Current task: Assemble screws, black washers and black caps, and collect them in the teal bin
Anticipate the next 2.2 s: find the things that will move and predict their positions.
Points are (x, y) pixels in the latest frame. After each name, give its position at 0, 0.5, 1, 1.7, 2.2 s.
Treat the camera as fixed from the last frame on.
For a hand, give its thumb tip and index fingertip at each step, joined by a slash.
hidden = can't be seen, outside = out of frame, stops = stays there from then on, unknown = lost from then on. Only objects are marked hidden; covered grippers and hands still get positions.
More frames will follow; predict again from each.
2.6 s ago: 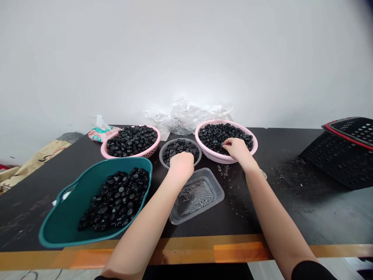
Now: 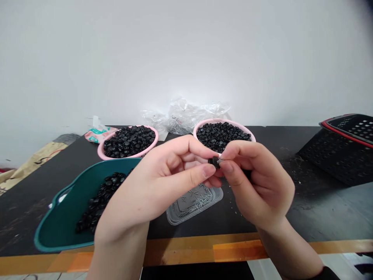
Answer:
black washer: (213, 162) (207, 157) (204, 159) stops
small silver screw: (219, 159) (211, 156) (212, 158) (210, 159) (208, 161)
black round cap: hidden (228, 154) (217, 157) (214, 157) (211, 158)
left hand: (220, 164)/(222, 162) (208, 161)/(209, 160) (210, 161)/(212, 161) (207, 171)/(211, 161) (206, 170)/(209, 161)
right hand: (219, 165)/(215, 166) (221, 157)/(224, 147) (213, 165)/(215, 156) (215, 161)/(214, 151) (214, 164)/(209, 150)

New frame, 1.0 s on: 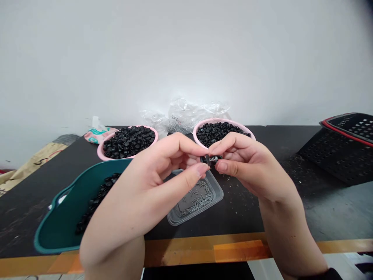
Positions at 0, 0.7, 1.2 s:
left hand: (210, 162)/(213, 161) (207, 172)/(211, 162) (207, 170)/(209, 162)
right hand: (213, 166)/(216, 157) (215, 161)/(214, 151) (214, 164)/(210, 151)

